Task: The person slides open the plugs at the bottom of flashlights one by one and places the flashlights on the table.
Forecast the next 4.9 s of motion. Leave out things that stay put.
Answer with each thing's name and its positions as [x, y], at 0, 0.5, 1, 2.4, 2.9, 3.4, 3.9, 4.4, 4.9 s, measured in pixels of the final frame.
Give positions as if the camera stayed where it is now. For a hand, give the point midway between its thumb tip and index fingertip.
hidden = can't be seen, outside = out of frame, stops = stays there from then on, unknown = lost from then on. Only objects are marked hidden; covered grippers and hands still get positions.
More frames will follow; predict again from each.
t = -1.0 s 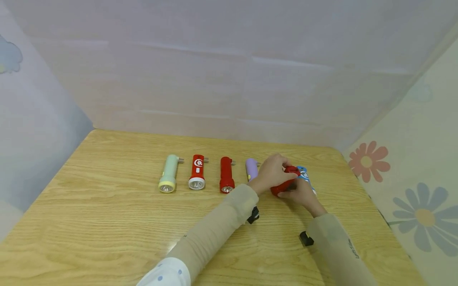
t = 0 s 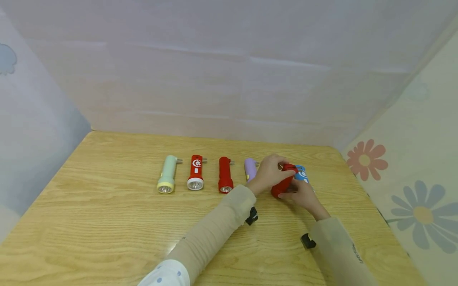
left hand: [298, 169] [297, 168] [294, 165] [286, 166] [285, 169] [285, 171] [284, 175] [284, 176] [289, 170]
right hand: [285, 190] [287, 191] [287, 193] [286, 190] [287, 188] [288, 187] [288, 187] [289, 187] [299, 187]

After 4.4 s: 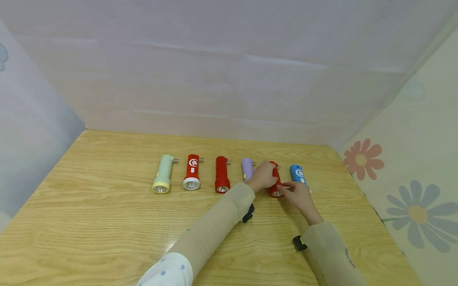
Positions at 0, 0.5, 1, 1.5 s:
left hand: [281, 176] [286, 170] [302, 167] [305, 164]
right hand: [286, 187] [295, 187] [310, 193] [314, 194]

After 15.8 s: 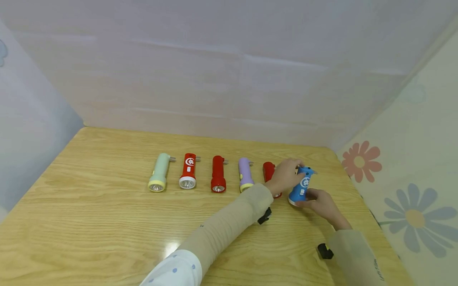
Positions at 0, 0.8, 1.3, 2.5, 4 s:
left hand: [311, 172] [308, 172] [305, 174] [299, 181] [282, 181]
right hand: [302, 197] [307, 193] [306, 191] [304, 189] [306, 183]

